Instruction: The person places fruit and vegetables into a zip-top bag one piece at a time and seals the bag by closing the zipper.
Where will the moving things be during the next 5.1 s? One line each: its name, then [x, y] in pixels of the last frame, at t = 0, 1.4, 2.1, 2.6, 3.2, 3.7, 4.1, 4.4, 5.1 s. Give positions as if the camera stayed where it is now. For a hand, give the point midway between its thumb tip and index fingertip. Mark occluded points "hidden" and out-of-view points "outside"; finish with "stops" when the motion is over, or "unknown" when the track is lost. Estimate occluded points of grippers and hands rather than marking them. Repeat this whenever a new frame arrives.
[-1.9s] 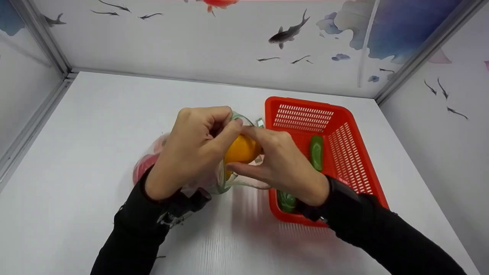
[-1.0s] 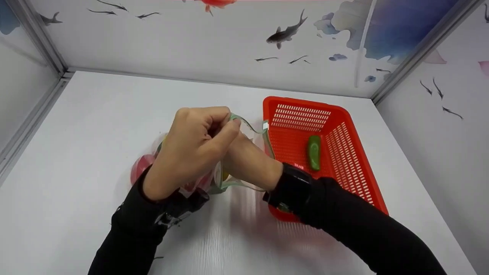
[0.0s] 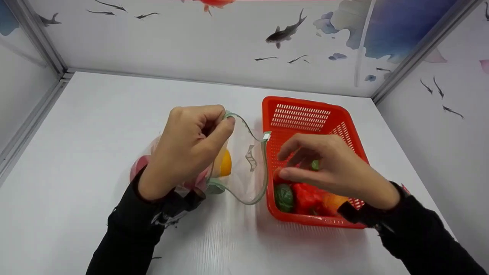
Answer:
red and yellow peach: [280, 175] [283, 173] [293, 157] [290, 153] [241, 157] [229, 163] [226, 163] [224, 163] [219, 164]
right hand: [284, 169] [287, 173] [298, 157] [295, 153] [244, 159] [221, 162] [214, 156] [211, 156] [222, 164]

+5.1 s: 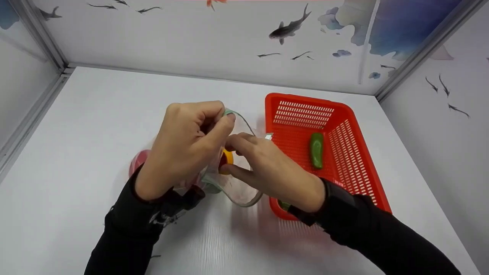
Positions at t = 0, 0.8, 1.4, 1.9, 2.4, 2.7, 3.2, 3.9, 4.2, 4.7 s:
long green chili pepper: [316, 150] [316, 150] [316, 150] [324, 158] [323, 143] [329, 134] hidden [226, 160] stops
right hand: [225, 161] [287, 140] [314, 130] [317, 141] [326, 120] [339, 117] [309, 158] [237, 158] [237, 157] [234, 152]

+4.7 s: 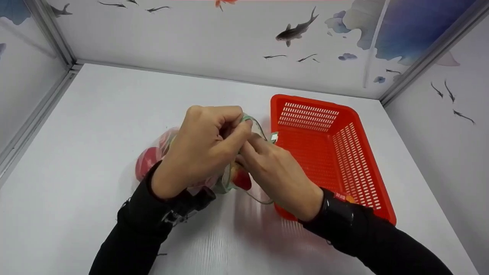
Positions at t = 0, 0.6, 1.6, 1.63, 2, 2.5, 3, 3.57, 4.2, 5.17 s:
long green chili pepper: [238, 158] hidden [249, 156] stops
wrinkled orange fruit with red blush: [348, 200] [348, 200] [348, 200] [348, 200] [343, 204] [343, 204] [342, 185] [315, 163] [252, 160] [237, 161]
right hand: [240, 151] [238, 163] [330, 179] [331, 183] [340, 204] [339, 205] [339, 187] [315, 164] [255, 164] [237, 166]

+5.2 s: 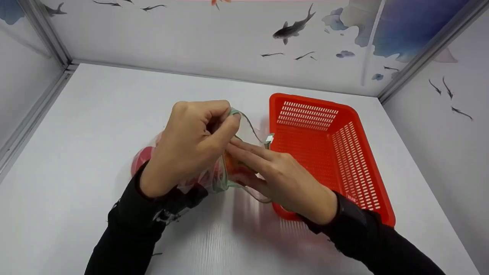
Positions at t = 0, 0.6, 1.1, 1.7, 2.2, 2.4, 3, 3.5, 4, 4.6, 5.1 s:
red bell pepper: [312, 196] [312, 196] [312, 196] [311, 195] [315, 186] [320, 178] [304, 159] [246, 158] [240, 161] [233, 152] [229, 147]
right hand: [234, 166] [301, 160] [308, 186] [310, 192] [317, 186] [321, 181] [311, 159] [249, 160] [234, 159] [232, 152] [229, 143]

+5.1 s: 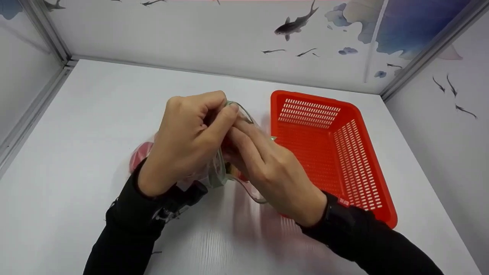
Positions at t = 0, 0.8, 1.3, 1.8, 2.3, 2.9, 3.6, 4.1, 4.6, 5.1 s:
red bell pepper: [230, 145] [237, 141] [238, 142] [256, 174] stops
dark green bell pepper: [290, 195] [290, 195] [290, 195] [290, 195] [290, 195] [289, 193] [291, 183] [306, 158] [282, 147] [240, 146]
right hand: [231, 141] [240, 156] [252, 168] [296, 152] [290, 179] [287, 194] [291, 184] [312, 159] [295, 146] [248, 151]

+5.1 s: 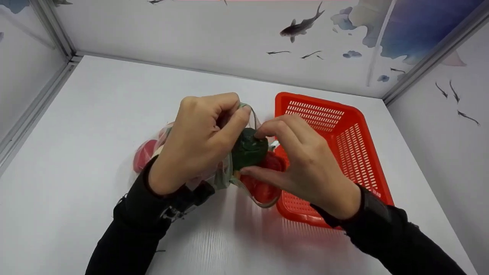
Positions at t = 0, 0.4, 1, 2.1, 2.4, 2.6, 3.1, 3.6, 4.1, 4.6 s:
clear zip-top bag with green zipper: [219, 163] [219, 163] [219, 160] [214, 154] [214, 148] [213, 145] [212, 136] [217, 134] [220, 125] [231, 134]
wrinkled orange fruit with red blush: hidden hidden hidden hidden hidden [211, 153] [196, 141] [203, 136] [204, 113] [216, 111]
red bell pepper: [264, 178] [264, 178] [264, 178] [255, 173] [246, 172] [242, 168] [233, 147] [241, 139] [235, 92] [230, 134]
dark green bell pepper: [248, 149] [245, 145] [243, 143] [235, 137] [227, 134] [222, 129] [209, 112] [215, 106] [210, 80] [251, 93]
left hand: [239, 122] [239, 121] [235, 117] [218, 106] [208, 99] [203, 92] [189, 78] [195, 136] [154, 102] [162, 94]
right hand: [256, 154] [249, 145] [260, 138] [265, 146] [269, 144] [270, 138] [272, 122] [278, 113] [299, 92] [309, 96]

